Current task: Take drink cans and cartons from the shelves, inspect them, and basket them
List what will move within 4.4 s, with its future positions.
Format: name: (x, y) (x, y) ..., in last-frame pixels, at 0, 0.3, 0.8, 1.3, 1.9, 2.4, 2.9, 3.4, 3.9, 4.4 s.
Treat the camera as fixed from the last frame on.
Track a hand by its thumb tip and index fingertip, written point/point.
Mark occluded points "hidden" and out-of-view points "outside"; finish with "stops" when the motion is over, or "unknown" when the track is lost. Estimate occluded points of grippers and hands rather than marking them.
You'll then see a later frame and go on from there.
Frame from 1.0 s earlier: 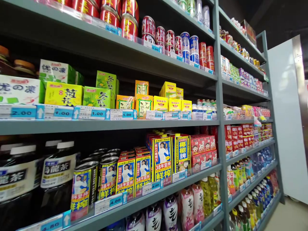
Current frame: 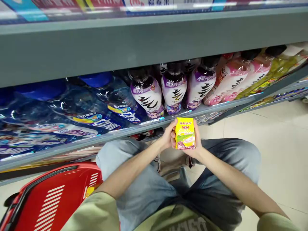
left hand: (173, 117)/(171, 135) (175, 120)/(175, 136) (180, 131)/(190, 121) (181, 127)/(188, 120) (182, 136)/(187, 122) (186, 133)/(190, 121) (191, 149)/(193, 118) (190, 145)/(193, 120) (190, 135)/(192, 121) (183, 121)/(191, 122)
right hand: (191, 119)/(176, 128) (192, 119)/(176, 132) (191, 118)/(178, 134) (191, 117)/(179, 134) (189, 119)/(174, 133) (184, 124)/(176, 128) (191, 118)/(183, 131) (191, 118)/(182, 131) (191, 119)/(179, 128) (191, 119)/(179, 130)

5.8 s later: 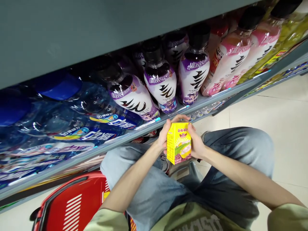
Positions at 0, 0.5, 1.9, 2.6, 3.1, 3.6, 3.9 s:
yellow drink carton with red bean picture: (179, 142) (176, 142) (176, 142) (172, 143) (177, 146) (180, 141) (180, 140)
right hand: (187, 124)/(176, 129) (177, 154)/(167, 142) (183, 148)/(171, 139) (184, 148)/(174, 145) (191, 150)/(163, 143) (186, 144)/(169, 148) (184, 139)/(169, 144)

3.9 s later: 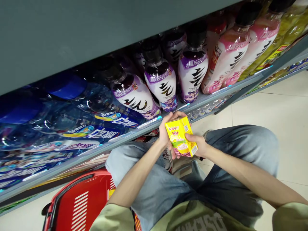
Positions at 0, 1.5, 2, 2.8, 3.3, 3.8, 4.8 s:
right hand: (185, 136)/(171, 142) (183, 133)/(178, 136) (183, 132)/(178, 135) (184, 132)/(174, 134) (183, 131)/(171, 132) (181, 134)/(175, 136) (184, 131)/(175, 122)

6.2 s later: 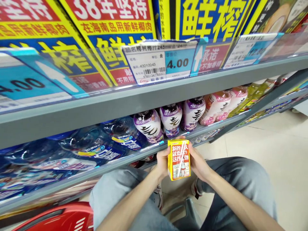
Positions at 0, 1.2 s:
yellow drink carton with red bean picture: (179, 159) (195, 156)
right hand: (189, 143)/(176, 147) (196, 133)/(187, 147)

